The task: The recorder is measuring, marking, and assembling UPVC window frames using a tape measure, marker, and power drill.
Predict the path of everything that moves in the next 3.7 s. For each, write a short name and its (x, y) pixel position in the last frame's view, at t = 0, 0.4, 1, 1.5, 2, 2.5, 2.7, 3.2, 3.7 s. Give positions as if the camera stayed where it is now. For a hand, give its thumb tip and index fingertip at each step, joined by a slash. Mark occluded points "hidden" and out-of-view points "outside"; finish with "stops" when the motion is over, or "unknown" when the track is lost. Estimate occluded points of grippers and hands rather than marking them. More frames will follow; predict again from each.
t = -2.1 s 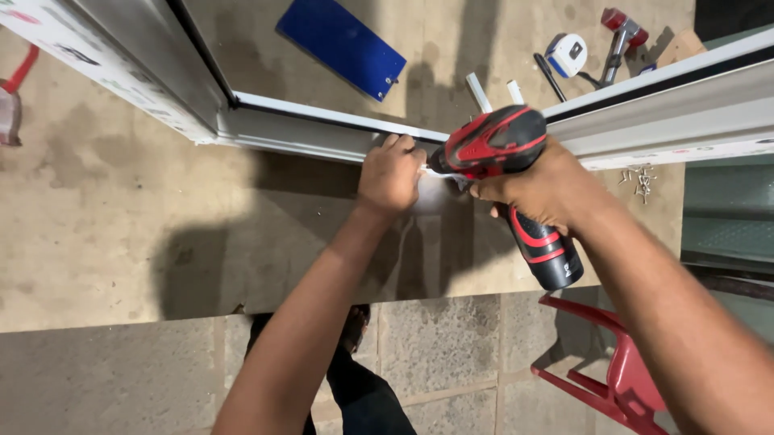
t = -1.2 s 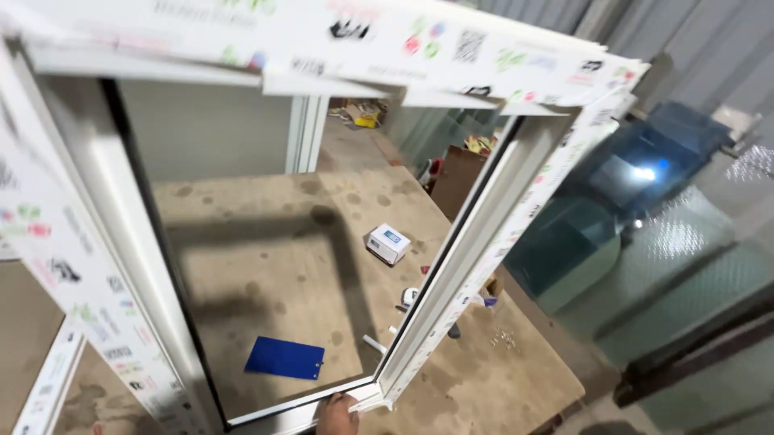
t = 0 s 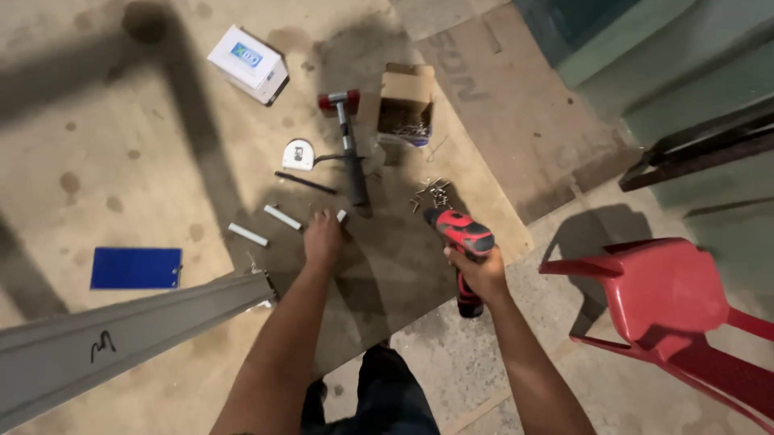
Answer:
red and black cordless drill: (464, 236) (463, 236) (478, 361) outside outside outside outside outside outside
small white plastic strip: (340, 217) (344, 330) (364, 284) (410, 208) (269, 392) outside outside outside outside
left hand: (335, 224)/(330, 220) (339, 325)/(345, 323) (375, 282)/(368, 284) (412, 219)/(405, 215) (299, 379)/(308, 373) outside outside outside outside
right hand: (447, 252)/(450, 245) (448, 250)/(450, 241) (455, 380)/(460, 352) outside/(495, 418) outside outside outside outside outside

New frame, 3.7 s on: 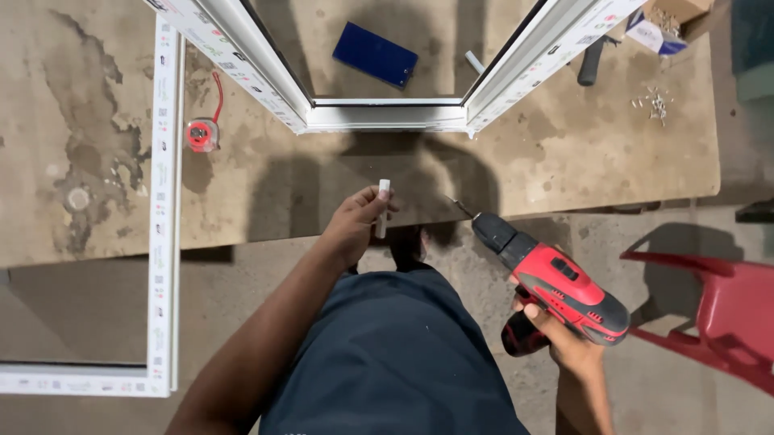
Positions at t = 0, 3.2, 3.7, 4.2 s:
red and black cordless drill: (559, 284) hidden hidden (531, 198)
small white plastic strip: (383, 207) (413, 118) stops
small silver screw: (450, 199) hidden hidden (452, 162)
left hand: (384, 191)/(392, 197) (399, 124)/(395, 116) stops

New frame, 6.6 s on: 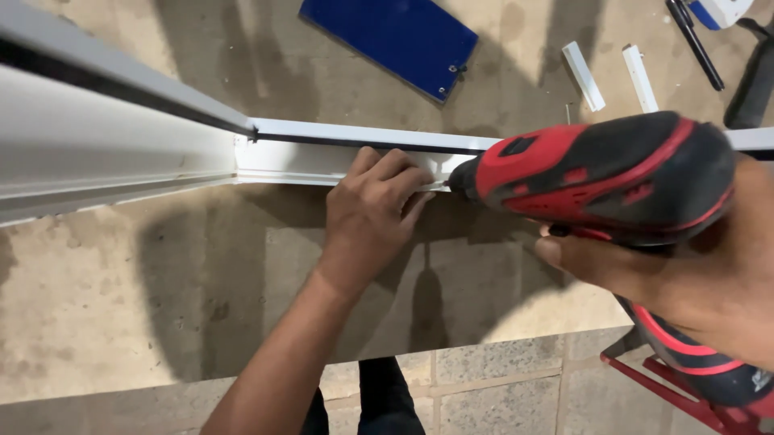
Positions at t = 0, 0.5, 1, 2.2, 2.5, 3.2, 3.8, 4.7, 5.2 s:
red and black cordless drill: (599, 181) (593, 180) (590, 181) (570, 167) (576, 165) (575, 170) (569, 174) (577, 165) (557, 174)
right hand: (548, 253)/(534, 195) (550, 255)/(526, 200) (556, 265)/(531, 193) (538, 253)/(532, 207) (548, 251)/(525, 195) (551, 251)/(539, 203) (546, 253)/(541, 212) (550, 247)/(535, 193) (544, 245)/(531, 194)

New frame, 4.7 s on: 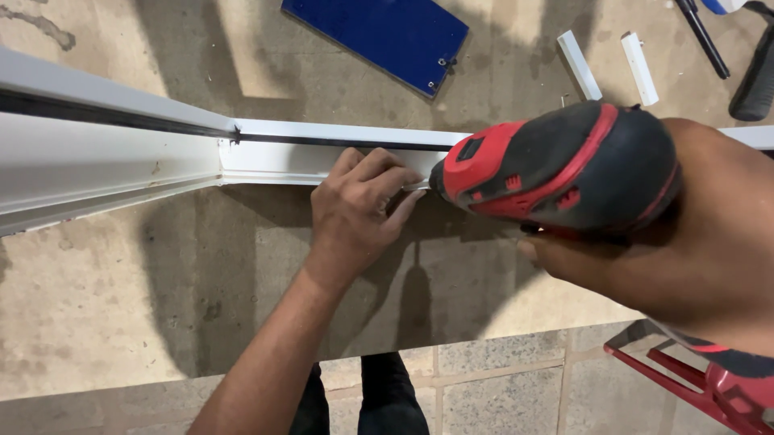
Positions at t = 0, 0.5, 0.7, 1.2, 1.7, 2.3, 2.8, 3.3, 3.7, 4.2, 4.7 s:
red and black cordless drill: (559, 169) (539, 178) (536, 186) (556, 174) (537, 181) (579, 204) outside outside outside outside outside
small white plastic strip: (418, 186) (416, 187) (417, 186) (419, 186) (415, 185) (430, 178) (440, 168) stops
small white plastic strip: (640, 68) (640, 68) (640, 68) (640, 68) (640, 68) (640, 68) (640, 68) (640, 68) (640, 68) (564, 75) (695, 212)
left hand: (419, 192)/(413, 180) (421, 192)/(414, 178) (418, 192)/(412, 179) (420, 192)/(413, 180) (418, 191)/(412, 178) (424, 187)/(416, 177) (424, 214)/(426, 177) (465, 265)/(461, 211) (641, 144)/(656, 103) (567, 81)/(547, 83) (689, 217)/(681, 208)
right hand: (531, 253)/(517, 197) (526, 250)/(514, 198) (547, 249)/(497, 187) (552, 247)/(498, 172) (541, 243)/(498, 150) (583, 300)/(562, 246) outside outside outside outside outside

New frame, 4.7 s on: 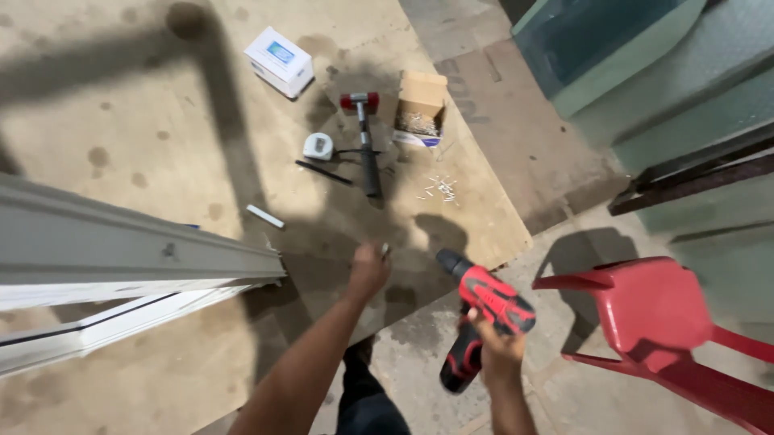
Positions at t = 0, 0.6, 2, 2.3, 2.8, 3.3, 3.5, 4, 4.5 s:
red and black cordless drill: (490, 300) (499, 401) outside outside outside outside (283, 389) (294, 378) (274, 395)
small white plastic strip: (385, 250) (412, 213) outside outside outside (113, 429) (110, 359) (117, 348) (123, 324)
small silver screw: hidden hidden hidden outside outside (191, 385) (226, 347) (242, 352) (230, 364)
left hand: (387, 253)/(382, 250) (409, 222)/(407, 213) outside outside outside (115, 404)/(131, 402) (118, 364)/(120, 358) (115, 356)/(101, 353) (117, 324)/(118, 324)
right hand: (473, 314)/(479, 296) (480, 398)/(484, 371) outside outside outside outside/(251, 434) (265, 418)/(279, 377) (278, 407)/(285, 384) (260, 421)/(265, 401)

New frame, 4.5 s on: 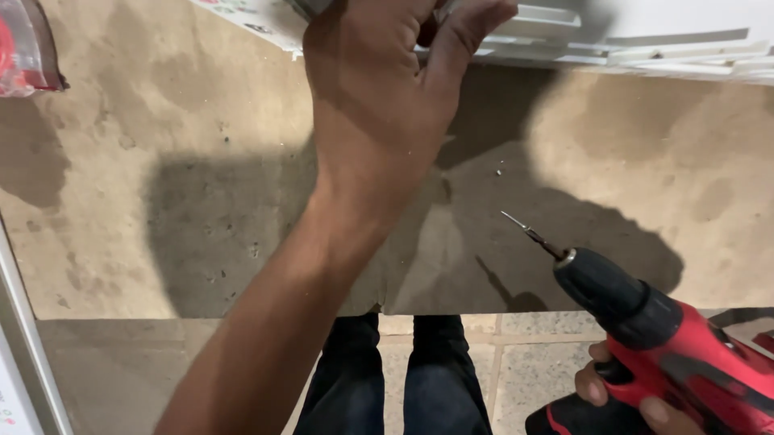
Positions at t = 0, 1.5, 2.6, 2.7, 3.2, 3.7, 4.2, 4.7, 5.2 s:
red and black cordless drill: (689, 369) (652, 351) (665, 342) (669, 341) (679, 344) (687, 335) (704, 330) (703, 326) (698, 317)
small white plastic strip: (520, 18) (517, 31) (539, 45) (541, 44) (530, 47) (525, 42) (537, 40) (530, 45) (522, 39)
small silver screw: (513, 220) (487, 211) (498, 206) (502, 202) (516, 198) (520, 185) (539, 181) (536, 181) (535, 174)
left hand: (492, 7)/(475, 11) (469, 67)/outside (483, 61)/(480, 37) (483, 61)/(481, 35) (464, 108)/(450, 65) (478, 74)/(457, 17) (488, 61)/(477, 33) (490, 66)/(473, 36) (488, 64)/(469, 33)
right hand: (629, 395)/(614, 343) (600, 377)/(586, 327) (605, 369)/(587, 325) (612, 373)/(586, 328) (624, 370)/(608, 313) (629, 370)/(595, 317) (657, 357)/(642, 286) (647, 355)/(619, 303) (650, 353)/(615, 294)

